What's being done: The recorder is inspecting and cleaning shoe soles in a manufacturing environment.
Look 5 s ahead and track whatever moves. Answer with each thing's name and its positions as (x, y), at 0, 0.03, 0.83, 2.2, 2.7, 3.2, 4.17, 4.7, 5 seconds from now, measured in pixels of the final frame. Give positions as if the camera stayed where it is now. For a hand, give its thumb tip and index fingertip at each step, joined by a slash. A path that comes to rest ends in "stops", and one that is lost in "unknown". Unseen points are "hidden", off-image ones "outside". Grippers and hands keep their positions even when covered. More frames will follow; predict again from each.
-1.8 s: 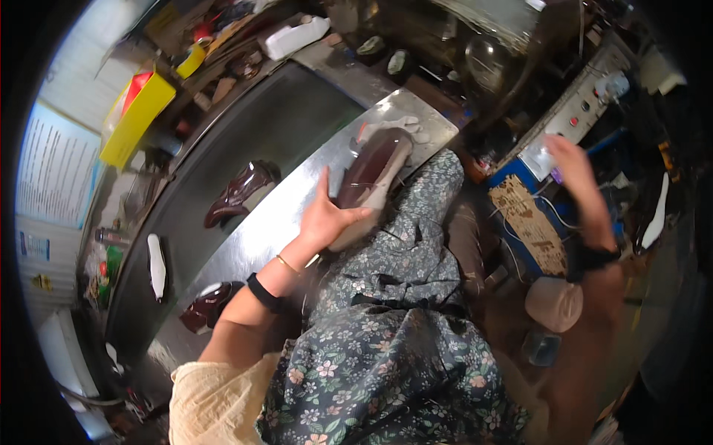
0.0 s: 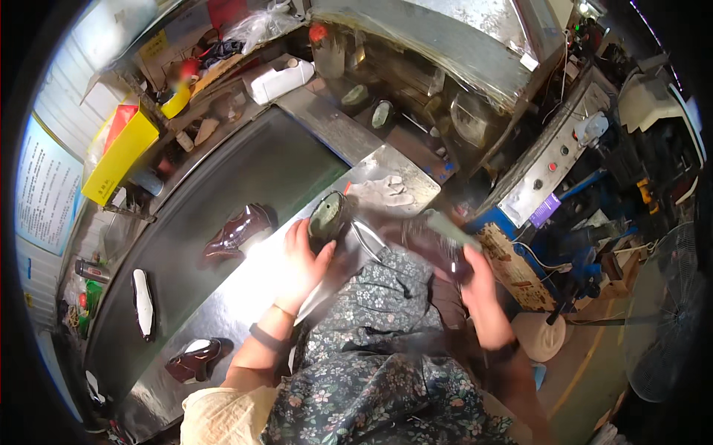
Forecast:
burgundy leather shoe with white sole: (325, 234) (325, 233) (604, 230) (638, 215) (644, 234) stops
burgundy leather shoe with white sole: (429, 241) (422, 220) (393, 123) stops
burgundy leather shoe with white sole: (237, 234) (237, 234) (237, 234) (237, 234) (250, 202) (388, 291) (411, 302) (426, 298) (422, 298)
left hand: (333, 246)/(314, 221) (333, 244)/(313, 217) (386, 298)/(392, 279) (259, 245)/(243, 228) (250, 232)/(235, 235) (350, 244)/(406, 262) (415, 248)/(413, 231) (423, 254)/(421, 235) (396, 241)/(391, 244)
right hand: (464, 255)/(450, 246) (458, 232)/(452, 220) (582, 266)/(604, 236) (628, 220)/(636, 207) (574, 231)/(574, 217) (427, 245)/(442, 202) (442, 260)/(419, 265) (422, 272)/(428, 270) (415, 272)/(418, 258)

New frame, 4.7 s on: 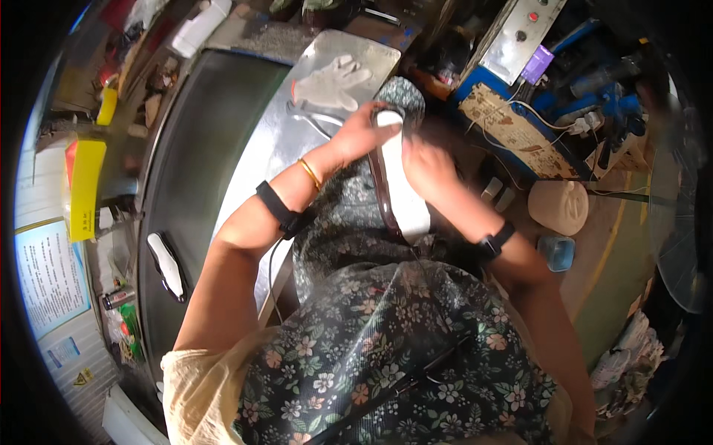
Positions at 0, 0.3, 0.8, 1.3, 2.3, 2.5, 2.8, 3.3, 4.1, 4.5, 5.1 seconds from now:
burgundy leather shoe with white sole: (662, 95) (662, 95) (662, 95) (662, 95) (655, 98) (598, 69) (361, 119) (415, 185) (351, 14) stops
burgundy leather shoe with white sole: (399, 178) (392, 178) (372, 184) (368, 179) (269, 164) (269, 165) (269, 165) (275, 138) (535, 57) (663, 97) (660, 90)
left hand: (397, 129)/(390, 108) (359, 122)/(359, 128) (352, 164)/(345, 159) (372, 99)/(356, 122) (321, 200)/(316, 180) (375, 154)/(381, 142) (295, 72)/(348, 58) (321, 139)/(293, 116) (402, 168)/(396, 123) (353, 186)/(354, 172) (383, 198)/(386, 187)
right hand: (403, 149)/(411, 147) (392, 151)/(395, 135) (385, 157)/(402, 138) (383, 93)/(386, 92) (636, 107)/(656, 98) (577, 112)/(609, 89) (385, 185)/(407, 107) (475, 182)/(462, 157) (541, 125)/(552, 70) (652, 106)/(660, 87) (645, 103)/(652, 78)

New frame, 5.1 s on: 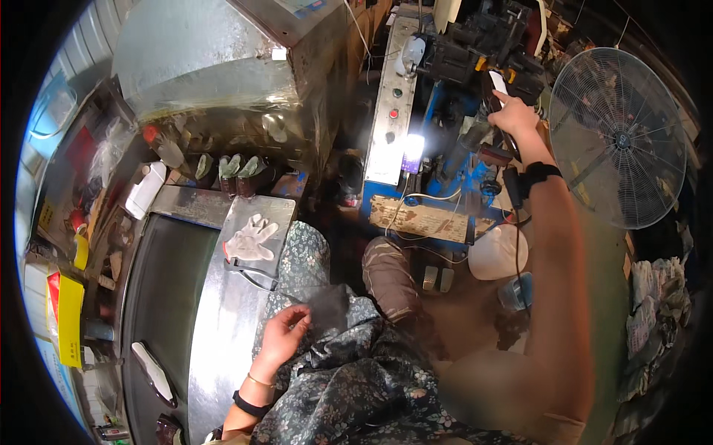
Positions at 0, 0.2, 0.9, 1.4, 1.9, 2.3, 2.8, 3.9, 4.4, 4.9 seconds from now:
burgundy leather shoe with white sole: (498, 100) (503, 97) (508, 106) (504, 110) (508, 111) (504, 129) (496, 108) hidden (466, 107) (466, 107)
burgundy leather shoe with white sole: (154, 373) (154, 373) (154, 373) (154, 373) (154, 373) (154, 373) (154, 373) (154, 373) (148, 322) (221, 327)
left hand: (307, 320)/(307, 312) (308, 324)/(305, 314) (315, 321)/(312, 312) (312, 321)/(311, 313) (312, 314)/(312, 308) (312, 310)/(312, 305) (311, 307)/(311, 302) (198, 345)/(189, 341) (171, 327)/(176, 335) (256, 271)/(278, 262)
right hand: (498, 122)/(498, 93) (502, 114)/(507, 88) (507, 116)/(509, 93) (511, 120)/(514, 96) (516, 118)/(518, 98) (527, 130)/(518, 114) (509, 126)/(506, 97) unknown

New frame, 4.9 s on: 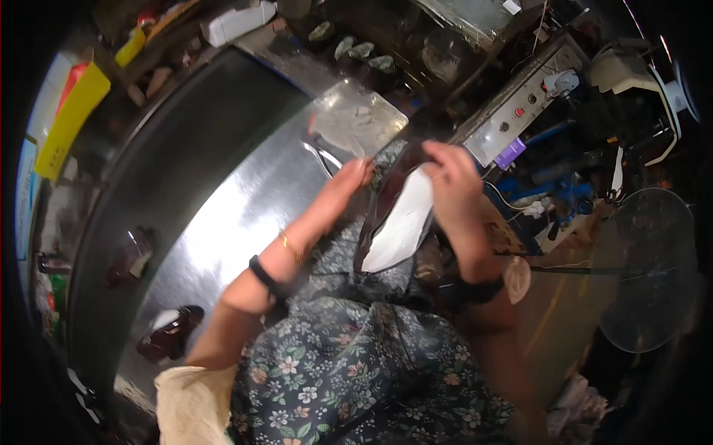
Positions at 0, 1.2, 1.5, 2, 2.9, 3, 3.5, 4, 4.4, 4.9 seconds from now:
burgundy leather shoe with white sole: (397, 214) (391, 229) (389, 223) (399, 239) (403, 222) (396, 242) (385, 273) (399, 271) (403, 266) (413, 260)
metal pliers: (323, 156) (323, 156) (323, 156) (323, 156) (323, 156) (323, 156) (339, 153) (432, 262) (418, 276) (421, 262)
left hand: (374, 162)/(386, 167) (387, 190)/(382, 173) (389, 187)/(387, 171) (398, 189)/(392, 170) (394, 251)/(376, 204) (386, 257)/(378, 216) (371, 290)/(353, 250) (369, 277)/(355, 247) (356, 244)/(338, 250) (389, 286)/(365, 252)
right hand: (423, 164)/(429, 145) (417, 206)/(388, 217) (391, 216)/(397, 211) (400, 240)/(405, 223) (407, 203)/(421, 186) (413, 171)/(423, 154) (348, 172)/(351, 178) (419, 280)/(417, 286) (416, 305)/(415, 307) (434, 286)/(440, 293)

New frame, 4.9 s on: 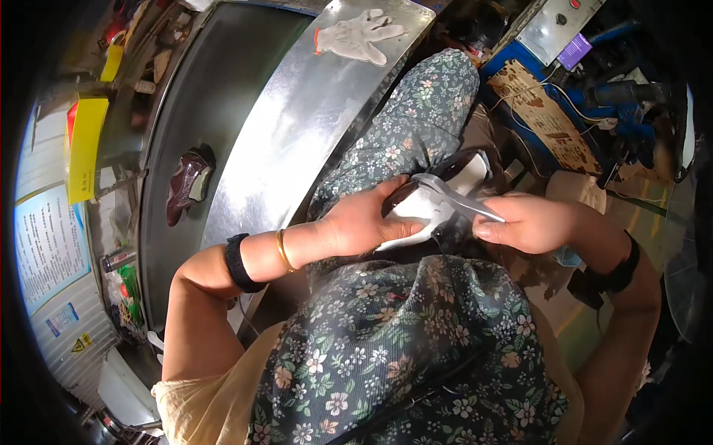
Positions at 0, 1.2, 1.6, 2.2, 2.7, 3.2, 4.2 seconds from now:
burgundy leather shoe with white sole: (435, 202) (434, 212) (433, 212) (484, 218) (440, 204) (441, 197) (449, 205)
metal pliers: (455, 199) (468, 241) (458, 214) (570, 175) (518, 231) (507, 195) (503, 202)
left hand: (422, 227)/(400, 181) (442, 211)/(419, 176) (412, 244)/(417, 179) (461, 235)/(483, 200) (472, 203)/(467, 179) (474, 192)/(459, 163) (472, 202)/(467, 171)
right hand: (476, 230)/(487, 237) (481, 269)/(493, 259) (458, 238)/(468, 234) (551, 176)/(544, 184) (515, 248)/(512, 247) (506, 209)/(500, 230) (501, 226)/(509, 225)

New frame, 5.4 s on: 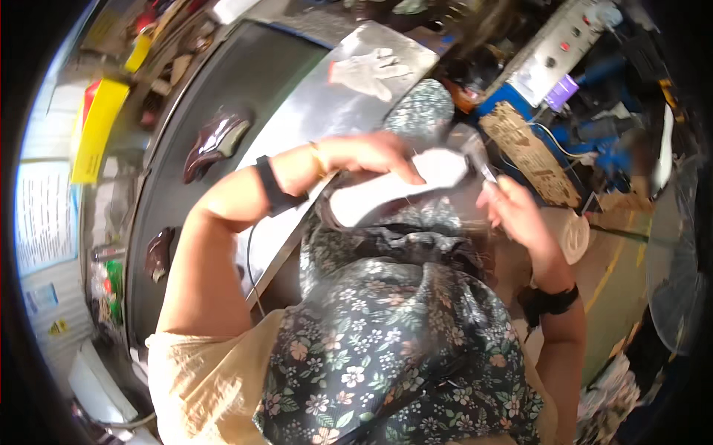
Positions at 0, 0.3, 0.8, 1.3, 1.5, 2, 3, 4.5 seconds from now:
burgundy leather shoe with white sole: (663, 150) (663, 150) (663, 150) (648, 122) (498, 103) (458, 114) (424, 19) (424, 19)
burgundy leather shoe with white sole: (392, 189) (292, 130) (292, 130) (292, 130) (292, 130) (288, 119) (399, 163) (664, 129)
metal pliers: (483, 167) (380, 57) (368, 58) (356, 59) stops
left hand: (432, 187)/(420, 181) (356, 183)/(340, 148) (347, 201)/(344, 186) (445, 142)/(451, 128) (465, 67)/(482, 69) (303, 149)/(277, 114) (346, 165)/(396, 139) (356, 166)/(358, 148)
right hand: (480, 182)/(481, 195) (388, 87)/(394, 75) (616, 117)/(626, 103) (614, 150)/(651, 145) (524, 191)/(570, 131) (511, 134)/(498, 118) (449, 163)/(406, 143) (643, 137)/(657, 129)

